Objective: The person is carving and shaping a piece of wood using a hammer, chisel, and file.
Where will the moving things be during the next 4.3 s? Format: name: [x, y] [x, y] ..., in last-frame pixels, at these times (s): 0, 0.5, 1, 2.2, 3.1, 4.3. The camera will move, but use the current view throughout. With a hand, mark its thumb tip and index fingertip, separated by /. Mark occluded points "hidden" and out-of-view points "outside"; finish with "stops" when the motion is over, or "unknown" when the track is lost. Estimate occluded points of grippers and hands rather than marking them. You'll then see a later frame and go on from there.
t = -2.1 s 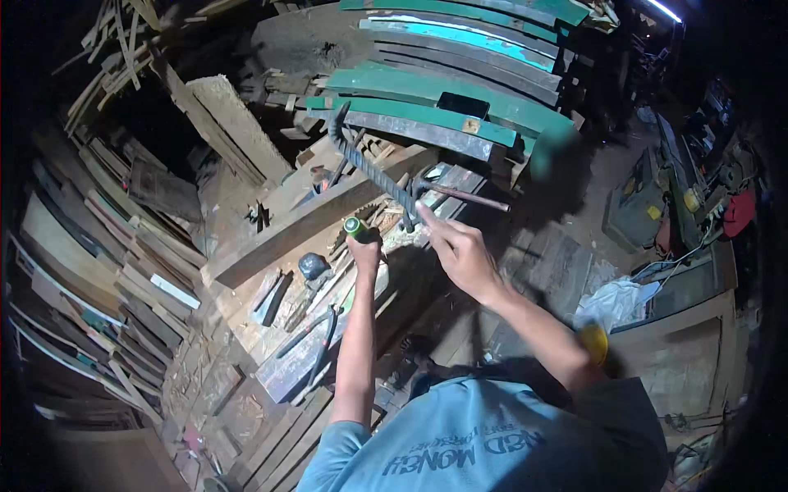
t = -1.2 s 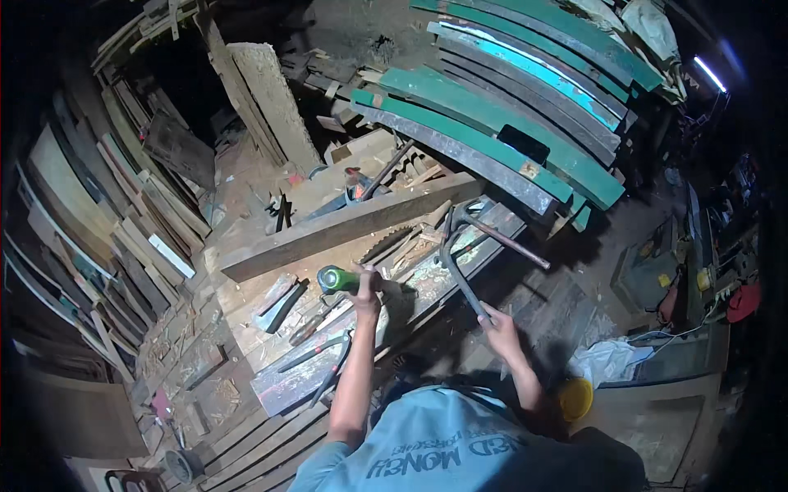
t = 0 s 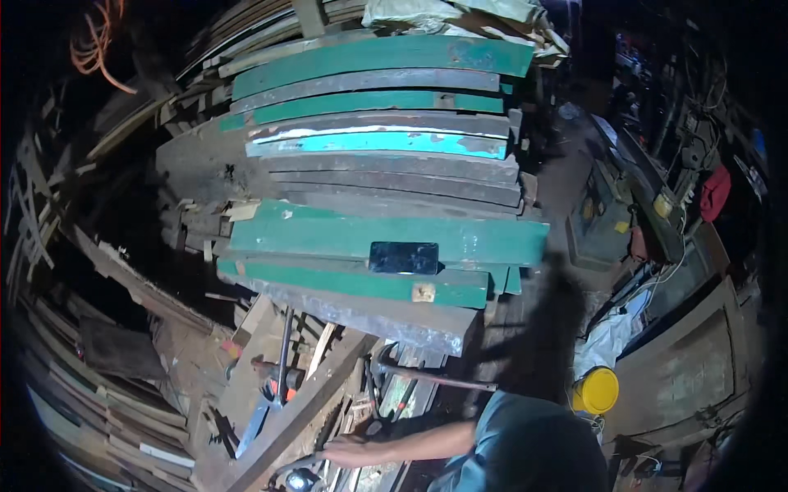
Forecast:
green-handled chisel: outside outside [338, 477] outside [343, 450] [301, 466]
hooked steel crowbar: [308, 460] [307, 447] [305, 434] [311, 429] stops
left hand: [319, 474]/[314, 476] [342, 452]/[330, 446] [342, 486]/[328, 474] outside outside outside
right hand: [340, 459]/[329, 459] [312, 431]/[305, 424] [328, 417]/[319, 410] outside [348, 448]/[349, 441] [296, 466]/[299, 456]

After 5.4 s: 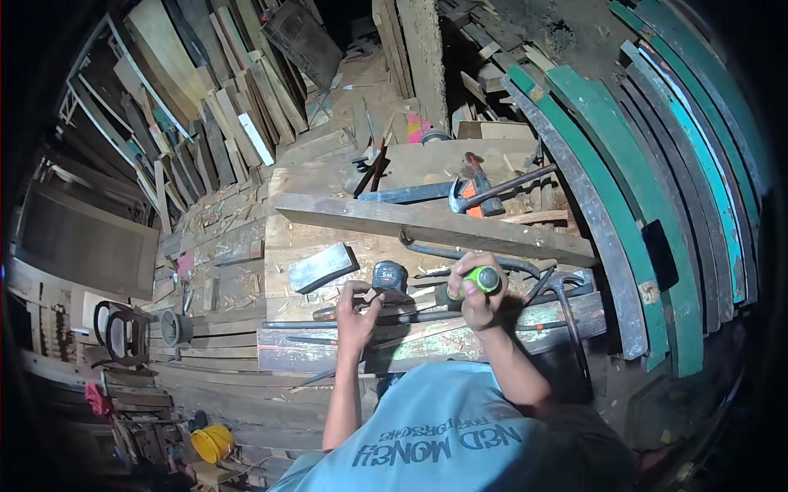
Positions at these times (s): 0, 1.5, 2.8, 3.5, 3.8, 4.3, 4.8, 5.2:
green-handled chisel: [468, 287] [449, 301] [447, 301] [436, 291] [461, 281] [465, 294] [437, 354] [441, 363]
small pointed wood piece: [388, 298] [392, 296] [395, 296] [392, 293] [389, 297] [396, 314] [408, 314] [408, 313]
left hand: [381, 298]/[370, 291] [386, 287]/[383, 299] [389, 287]/[386, 298] [384, 285]/[379, 298] [368, 290]/[372, 299] [379, 323]/[385, 321] [411, 349]/[414, 339] [418, 352]/[411, 338]
right hand: [465, 281]/[463, 272] [452, 306]/[453, 303] [434, 298]/[438, 298] [419, 290]/[426, 290] [460, 280]/[456, 264] [455, 288]/[463, 279] [465, 383]/[442, 371] [467, 396]/[453, 390]

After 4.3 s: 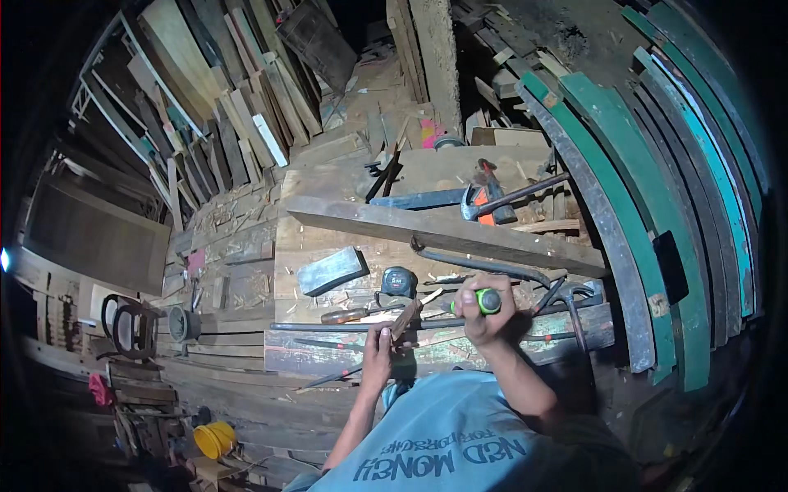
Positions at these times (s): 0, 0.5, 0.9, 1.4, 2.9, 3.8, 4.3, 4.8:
green-handled chisel: [474, 303] [443, 363] [447, 372] [448, 381] [448, 384] [457, 378] stops
small pointed wood piece: [404, 320] [417, 320] [417, 319] [417, 317] [444, 317] stops
left hand: [387, 329]/[393, 327] [418, 356]/[421, 345] [425, 359]/[418, 344] [430, 354]/[417, 339] [447, 338]/[440, 330] [441, 335]/[431, 324] [441, 336]/[427, 326] [442, 332]/[434, 324]
right hand: [464, 296]/[472, 288] [469, 393]/[447, 380] [471, 406]/[458, 399] [467, 409]/[455, 402] [464, 403]/[455, 400] [459, 395]/[456, 391] [465, 400]/[457, 387] [464, 397]/[462, 359]

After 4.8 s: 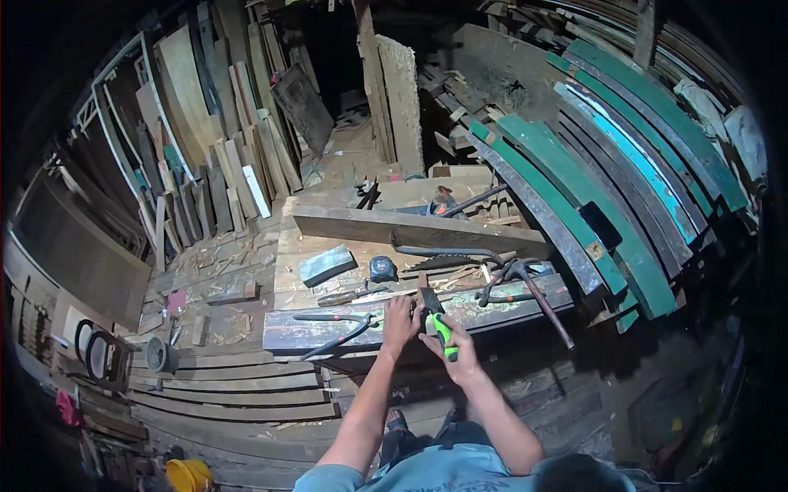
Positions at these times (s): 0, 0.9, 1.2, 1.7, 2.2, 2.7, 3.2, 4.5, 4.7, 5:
green-handled chisel: [440, 326] [452, 315] [444, 309] [431, 311] [434, 313] [435, 313] [431, 303] [429, 302] stops
right hand: [448, 342]/[441, 317] [456, 323]/[459, 309] [444, 318]/[454, 308] [437, 328]/[442, 311] [440, 330]/[446, 314] [438, 331]/[447, 317] [435, 323]/[444, 319] [431, 315]/[436, 313] [430, 315]/[435, 312] [424, 312]/[435, 312]

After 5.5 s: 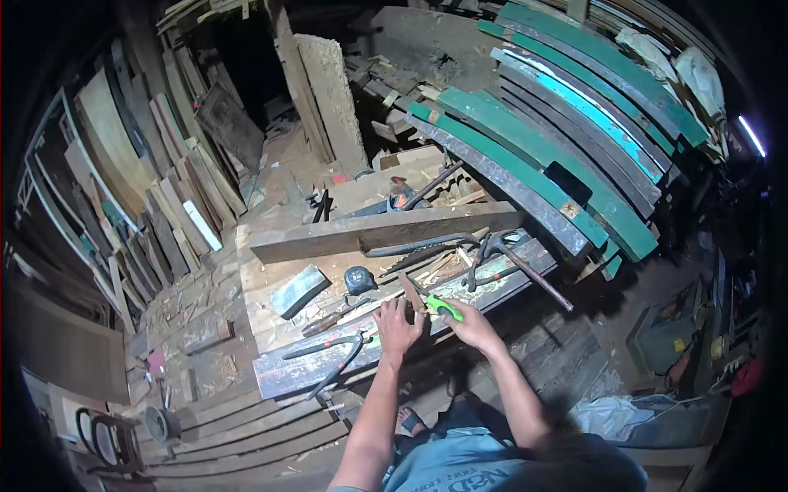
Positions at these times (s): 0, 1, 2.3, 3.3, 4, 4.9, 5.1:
green-handled chisel: [437, 305] [473, 267] [449, 342] [442, 339] [434, 330] [456, 321] [457, 323]
left hand: [421, 313]/[408, 304] [402, 328]/[402, 304] [427, 322]/[422, 301] [429, 322]/[429, 299] [430, 322]/[425, 297] [433, 323]/[433, 302] [433, 327]/[434, 303]
right hand: [443, 318]/[442, 303] [472, 272]/[472, 269] [458, 343]/[448, 356] [464, 342]/[441, 356] [439, 362]/[436, 354] [469, 348]/[461, 343] [473, 341]/[463, 334]

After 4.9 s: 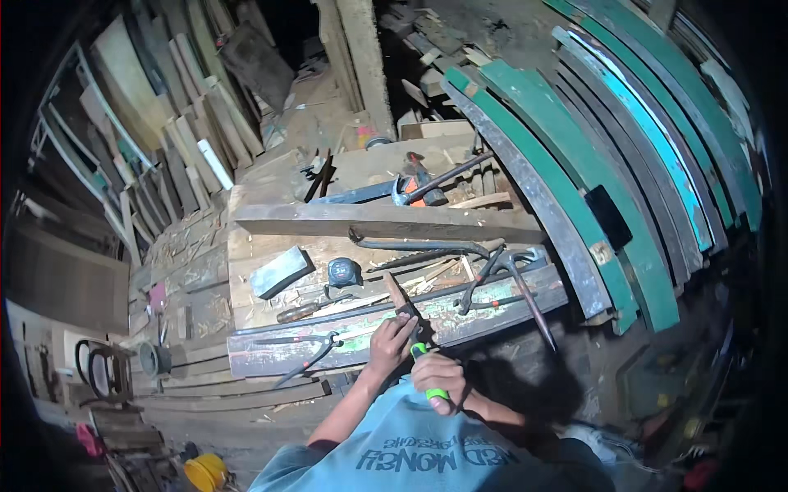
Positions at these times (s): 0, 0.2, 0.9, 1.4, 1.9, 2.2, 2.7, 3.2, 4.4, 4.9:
green-handled chisel: [426, 363] [425, 368] [411, 361] [420, 359] [422, 365] [419, 367] stops
left hand: [412, 337]/[416, 317] [412, 341]/[417, 319] [415, 344]/[419, 321] [415, 345]/[418, 321] [419, 366]/[425, 352] [418, 370]/[417, 355] [418, 375]/[411, 360] [418, 379]/[425, 366] [420, 392]/[427, 380] [420, 392]/[435, 379]
right hand: [428, 399]/[424, 387] [435, 395]/[428, 381] [423, 397]/[420, 397] [431, 392]/[426, 397] [430, 406]/[427, 408] [423, 409]/[421, 412] [406, 411]/[407, 412] [419, 404]/[420, 404] [420, 415]/[422, 408] [413, 401]/[416, 394]

